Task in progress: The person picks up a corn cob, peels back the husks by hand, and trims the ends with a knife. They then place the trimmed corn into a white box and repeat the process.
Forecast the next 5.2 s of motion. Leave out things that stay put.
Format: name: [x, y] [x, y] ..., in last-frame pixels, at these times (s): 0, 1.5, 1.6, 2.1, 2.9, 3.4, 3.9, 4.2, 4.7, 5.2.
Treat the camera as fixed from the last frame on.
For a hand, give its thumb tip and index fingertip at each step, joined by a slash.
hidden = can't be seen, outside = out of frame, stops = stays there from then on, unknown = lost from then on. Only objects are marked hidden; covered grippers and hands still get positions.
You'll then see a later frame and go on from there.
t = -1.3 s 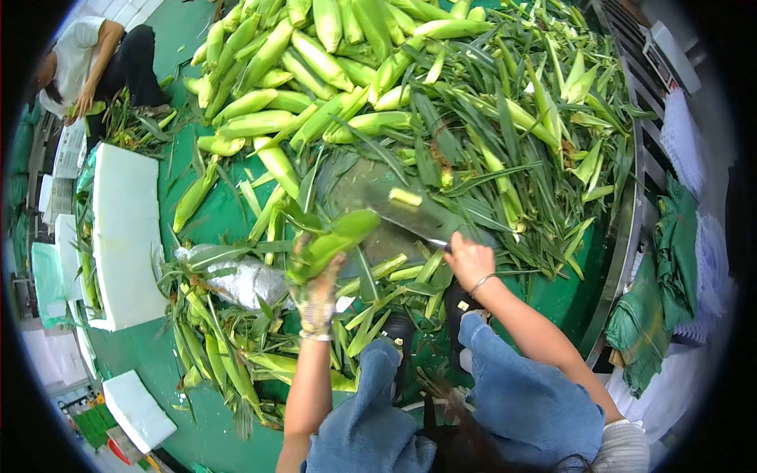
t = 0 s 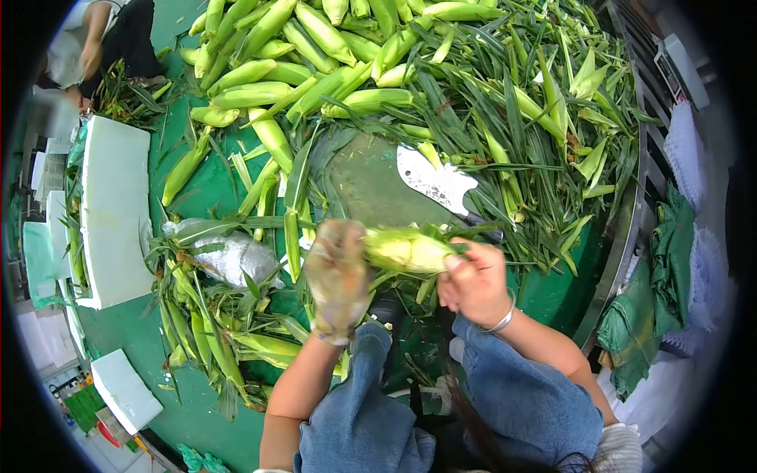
left hand: [361, 228]/[358, 232] [289, 224]/[294, 195] [292, 203]/[299, 172] unknown

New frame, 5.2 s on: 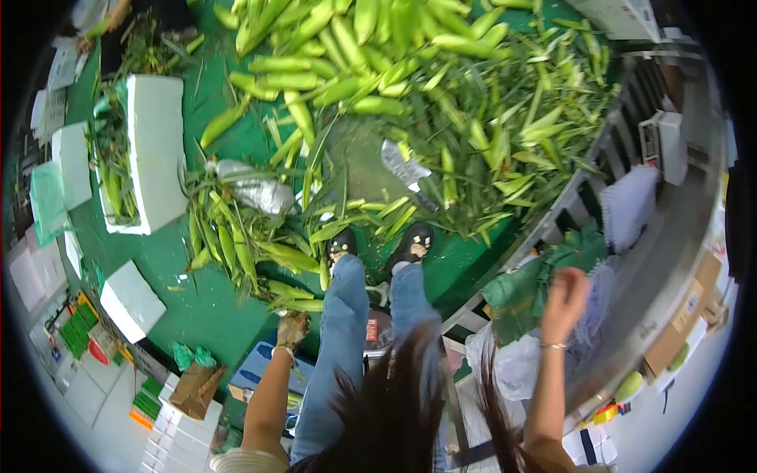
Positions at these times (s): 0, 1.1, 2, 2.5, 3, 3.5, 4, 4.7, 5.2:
steel cleaver with dark handle: [408, 169] hidden [388, 187] [401, 171] [402, 162] [418, 165] [385, 172] [408, 169] [408, 169]
green ear of corn: hidden [289, 223] [367, 184] [356, 199] [356, 191] [348, 182] [347, 182] [352, 204] [345, 216]
left hand: [303, 311]/[306, 320] [308, 235]/[291, 222] [372, 197]/[353, 181] [365, 193]/[359, 186] [359, 204]/[349, 189] [343, 181]/[345, 172] [347, 187]/[340, 177] [325, 196]/[331, 188] [344, 209]/[359, 201]
right hand: [555, 284]/[566, 270] [387, 243]/[393, 237] [397, 222]/[404, 220] [408, 202]/[415, 201] [404, 205]/[413, 206] [412, 203]/[418, 207] [392, 204]/[401, 203] [385, 221]/[385, 220] [452, 207]/[447, 206]

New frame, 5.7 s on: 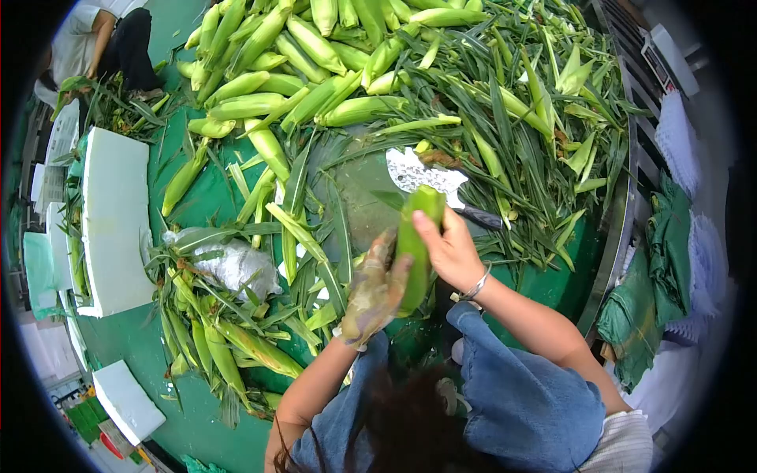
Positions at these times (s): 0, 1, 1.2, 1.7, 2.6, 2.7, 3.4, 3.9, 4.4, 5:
green ear of corn: [415, 248] [526, 231] [461, 249] [400, 263] [382, 256] [377, 256] [339, 234] [340, 242] [367, 239] [372, 243]
large green corn husk: hidden hidden hidden hidden hidden hidden [435, 260] [532, 59] [489, 85] [489, 85]
left hand: [411, 259]/[391, 227] [532, 265]/[519, 213] [462, 252]/[447, 226] [384, 265]/[406, 233] [354, 251]/[372, 222] [360, 249]/[373, 224] [262, 206]/[286, 209] [261, 197]/[292, 202] [399, 277]/[383, 238] [409, 282]/[379, 236]
right hand: [413, 223]/[415, 209] [564, 221]/[527, 199] [506, 218]/[480, 212] [396, 244]/[398, 233] [387, 255]/[392, 240] [381, 262]/[384, 245] [483, 241]/[474, 257] [420, 218]/[441, 159] [379, 235]/[386, 209] [403, 202]/[410, 202]

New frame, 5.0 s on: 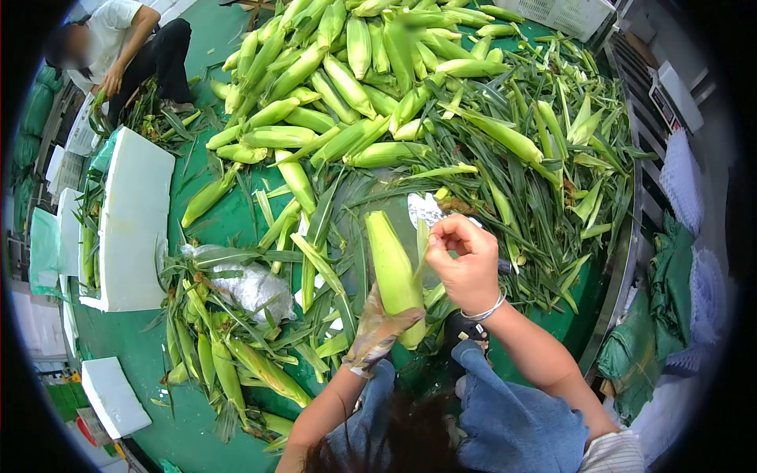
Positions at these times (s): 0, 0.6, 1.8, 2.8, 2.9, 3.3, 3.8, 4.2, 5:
steel cleaver with dark handle: [433, 215] [433, 215] [405, 273] [447, 249] stops
green ear of corn: [395, 278] [306, 196] hidden hidden hidden hidden hidden hidden hidden
green ear of corn with brown blemish: [269, 371] [269, 371] [255, 364] [434, 236] [442, 248] [427, 256] [419, 264] [371, 257] [388, 253]
left hand: [426, 314]/[401, 273] [295, 177]/[316, 179] [281, 382]/[270, 381] [441, 303]/[413, 257] [447, 315]/[422, 267] [427, 319]/[406, 280] [429, 336]/[414, 299] [397, 308]/[374, 277] [405, 309]/[381, 283]
right hand: [429, 243]/[435, 243] [527, 255]/[533, 244] [444, 309]/[454, 315] [497, 258]/[503, 244] [484, 230]/[482, 226] [447, 233]/[448, 241] [454, 308]/[465, 307] [444, 345]/[451, 342] [462, 288]/[466, 272]

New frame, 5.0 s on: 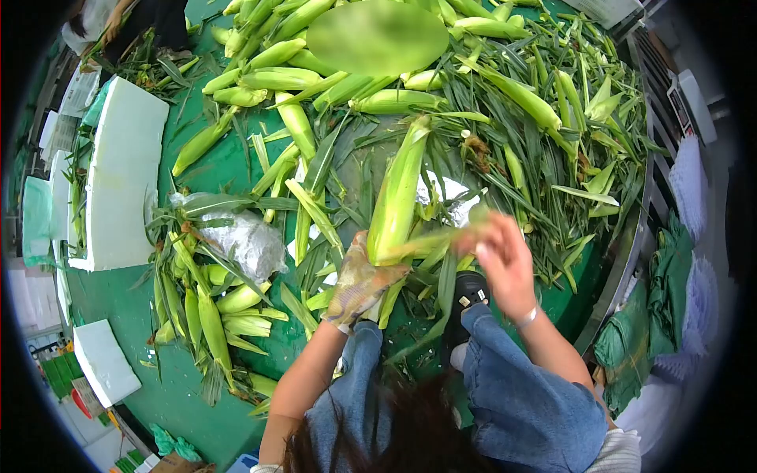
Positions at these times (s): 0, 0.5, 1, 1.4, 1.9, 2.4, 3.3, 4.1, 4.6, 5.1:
steel cleaver with dark handle: [450, 200] [455, 201] [509, 143] [455, 171] [483, 88] [450, 167] [480, 176] stops
green ear of corn with brown blemish: [397, 201] [406, 177] [390, 203] [383, 209] [424, 119] [381, 178] [451, 224] [456, 227] [481, 171] [423, 164]
left hand: [410, 266]/[385, 236] [396, 230]/[375, 193] [383, 248]/[366, 217] [380, 254]/[365, 221] [415, 113]/[398, 99] [324, 169]/[329, 178] [417, 245]/[420, 242] [421, 192]/[424, 195] [444, 216]/[434, 181] [417, 205]/[387, 175]
right hand: [479, 246]/[483, 230] [475, 227]/[478, 213] [523, 213]/[531, 215] [469, 201]/[479, 210] [500, 160]/[505, 176] [457, 198]/[463, 205] [477, 201]/[441, 201] [471, 217]/[447, 197] [519, 136]/[465, 139] [473, 170]/[492, 165]

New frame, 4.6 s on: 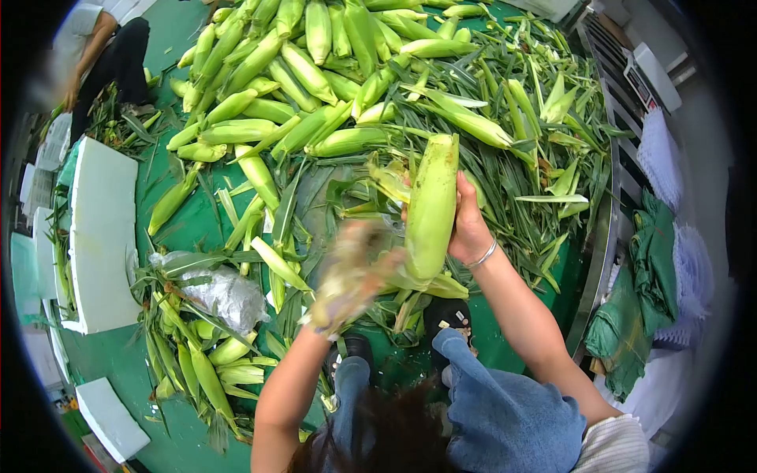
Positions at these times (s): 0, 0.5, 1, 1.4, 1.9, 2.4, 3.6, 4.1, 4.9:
green ear of corn with brown blemish: [432, 208] [376, 208] [368, 216] [371, 223] [377, 233] [374, 232] [380, 298] [386, 285] [285, 196]
bunch of pale corn husks: hidden hidden hidden hidden hidden hidden hidden [461, 281] [547, 123]
left hand: [400, 258]/[387, 226] [376, 249]/[343, 224] [361, 256]/[325, 234] [354, 264]/[326, 239] [361, 265]/[334, 245] [363, 266]/[333, 249] [315, 214]/[314, 213] [357, 299]/[354, 275] [300, 208]/[298, 205]
right hand: [464, 168]/[413, 178] [421, 211]/[440, 202] [401, 231]/[407, 226] [391, 212]/[408, 215] [393, 227]/[402, 230] [367, 259]/[389, 239] [404, 304]/[408, 297] [487, 228]/[481, 241] [542, 115]/[562, 100]

